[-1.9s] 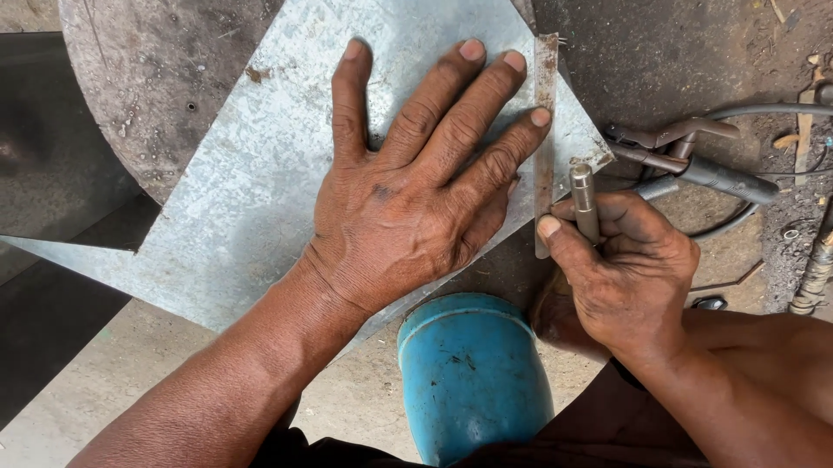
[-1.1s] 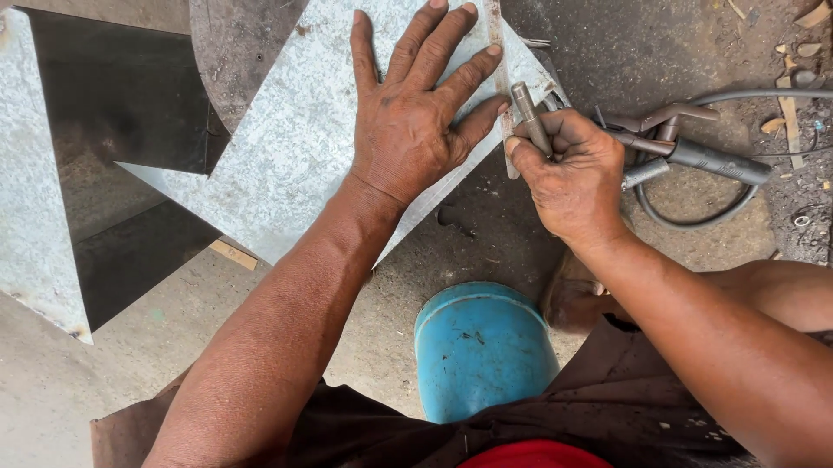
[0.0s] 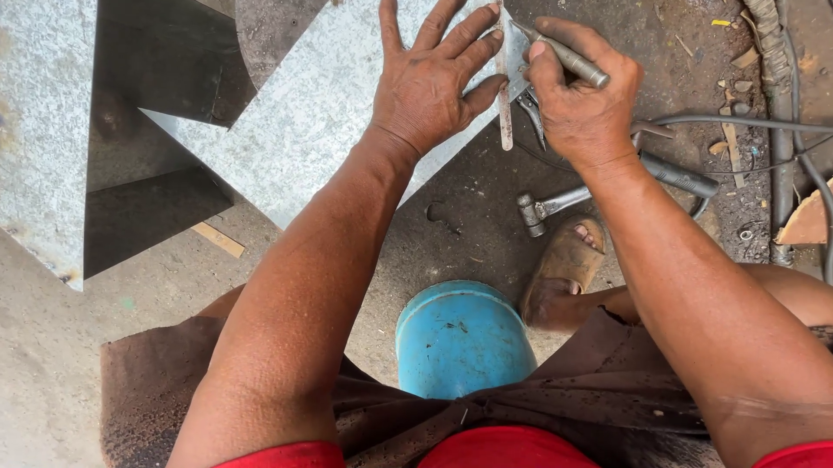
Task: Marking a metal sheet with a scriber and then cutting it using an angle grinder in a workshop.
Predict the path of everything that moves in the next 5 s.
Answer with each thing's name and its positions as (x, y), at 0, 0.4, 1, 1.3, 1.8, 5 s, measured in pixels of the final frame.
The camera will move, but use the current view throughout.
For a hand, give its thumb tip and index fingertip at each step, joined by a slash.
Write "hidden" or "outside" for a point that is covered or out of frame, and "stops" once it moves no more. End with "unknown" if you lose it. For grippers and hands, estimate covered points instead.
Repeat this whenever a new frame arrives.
metal scriber: (562, 55) (554, 40) (556, 91) (556, 32) hidden (576, 54)
right hand: (539, 46)/(538, 27) (532, 31)/(523, 24) (529, 77)/(522, 68) (532, 20)/(526, 25) unknown

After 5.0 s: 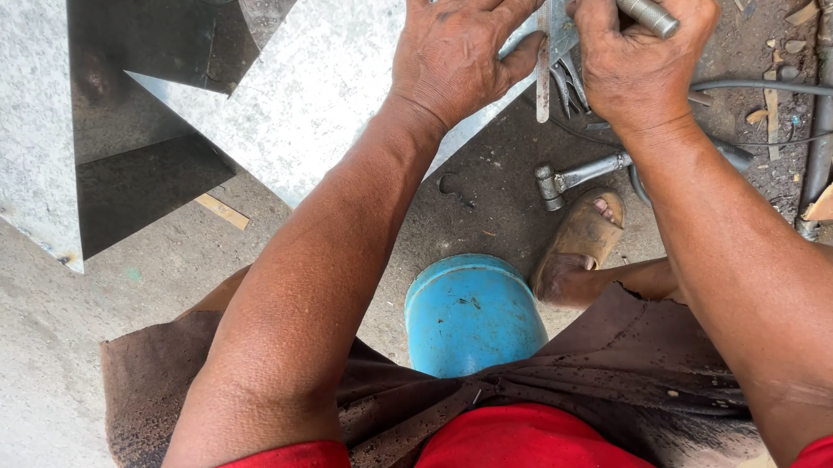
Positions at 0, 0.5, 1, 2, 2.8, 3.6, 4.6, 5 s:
notched galvanized metal sheet: (362, 39) (362, 39) (362, 39) (400, 35) (410, 33) (424, 7) (421, 18) (421, 18)
thin steel ruler: (544, 39) hidden hidden (599, 33) (596, 27) (561, 2) (548, 20) (592, 1)
metal scriber: (638, 9) (616, 62) (623, 104) (604, 106) (610, 112) (600, 83) (585, 82) (626, 57)
right hand: outside/(624, 37) (585, 55)/(574, 52) (589, 103)/(570, 100) (575, 110)/(583, 110) (576, 112)/(585, 104) (567, 88)/(572, 81) (555, 90)/(561, 98) (589, 70)/(595, 76)

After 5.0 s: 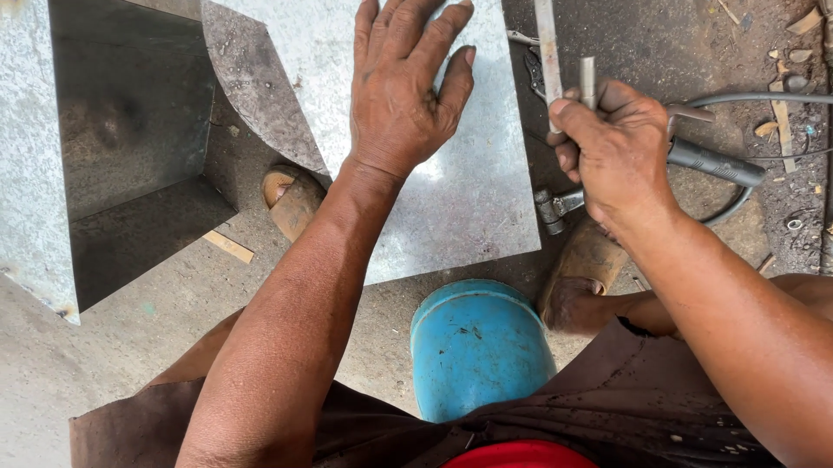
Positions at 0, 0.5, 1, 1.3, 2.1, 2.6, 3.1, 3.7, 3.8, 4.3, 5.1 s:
notched galvanized metal sheet: (377, 72) (392, 101) (412, 101) (297, 126) (329, 150) (333, 153) (316, 147) (321, 156) stops
thin steel ruler: (548, 42) (548, 137) (786, 116) (725, 82) (520, 105) (497, 94) (481, 103) (490, 97) (484, 95) (479, 98) (470, 109)
metal scriber: (588, 94) (574, 184) outside (752, 127) (553, 174) (547, 159) (538, 162) (538, 154) (531, 155) (535, 162) (536, 165)
left hand: (464, 51)/(464, 10) (355, 218)/(333, 230) (419, 236)/(421, 255) (386, 242)/(410, 256) (394, 216)/(402, 207) (404, 227)/(413, 240) (405, 107)/(389, 99) (425, 94)/(409, 77) stops
right hand: (553, 107)/(559, 113) (559, 184)/(558, 188) (786, 118)/(781, 120) (710, 124)/(726, 132) (530, 180)/(534, 174) (522, 167)/(526, 157) (512, 171)/(514, 152) (509, 162)/(512, 154) (506, 161)/(509, 158) (508, 168)/(511, 151) (511, 177)/(519, 158)

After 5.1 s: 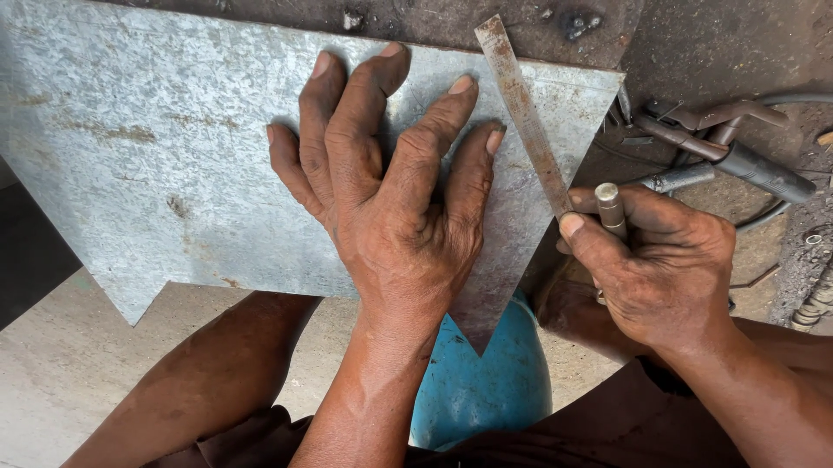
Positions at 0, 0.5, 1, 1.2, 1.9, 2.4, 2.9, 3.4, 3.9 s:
left hand: (493, 129)/(466, 94) (521, 148)/(457, 87) (536, 138)/(489, 68) stops

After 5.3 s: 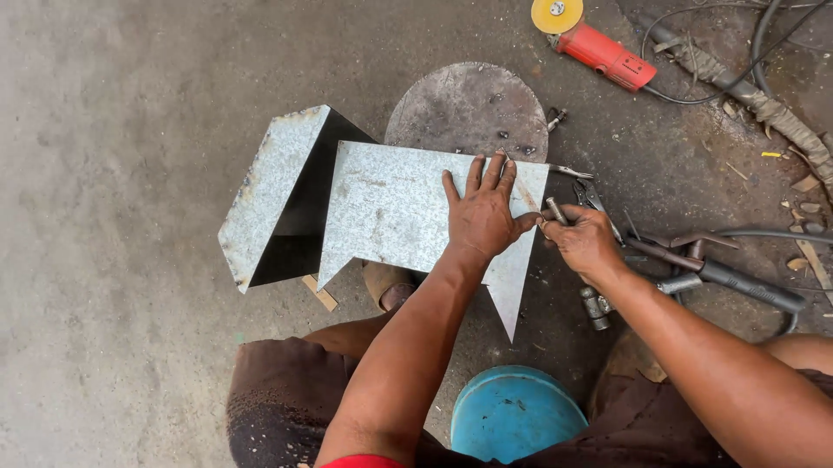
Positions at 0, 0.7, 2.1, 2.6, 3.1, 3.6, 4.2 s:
metal scriber: (560, 217) (587, 212) (566, 205) (558, 187) (546, 185) (570, 204) (551, 190)
right hand: (543, 228)/(536, 216) (566, 217)/(566, 206) (546, 204)/(541, 203) (547, 187)/(542, 176) (529, 179)/(523, 169) (553, 207)/(549, 202) (534, 186)/(531, 173)

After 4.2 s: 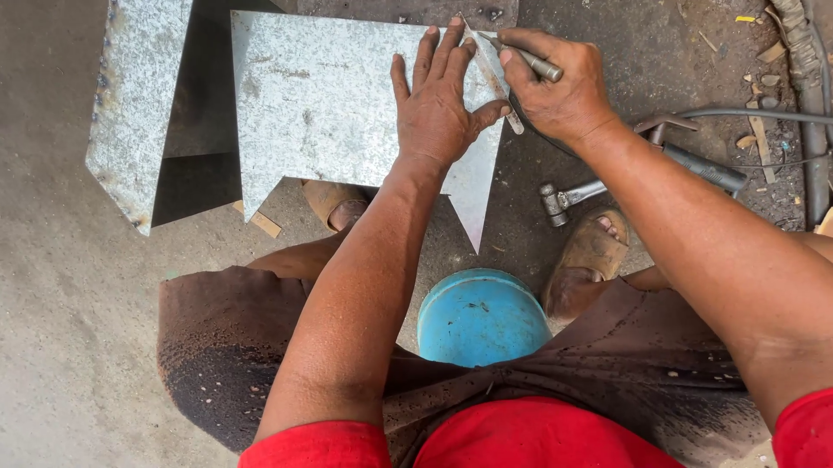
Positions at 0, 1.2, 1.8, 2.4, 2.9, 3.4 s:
notched galvanized metal sheet: (367, 104) (367, 104) (369, 106) (405, 84) (420, 41) (438, 68)
thin steel ruler: (493, 78) (493, 80) (490, 72) (683, 19) outside (755, 28)
metal scriber: (527, 60) (555, 133) (527, 118) (703, 92) outside (813, 119)
left hand: (510, 108)/(475, 45) (511, 104)/(475, 39) (368, 155)/(331, 163) (422, 147)/(388, 156) (438, 109)/(442, 122) (486, 155)/(464, 144)
right hand: (507, 56)/(501, 37) (525, 126)/(519, 125) (504, 124)/(502, 132) (663, 82)/(658, 90) (801, 67)/(803, 82) (757, 117)/(755, 130)

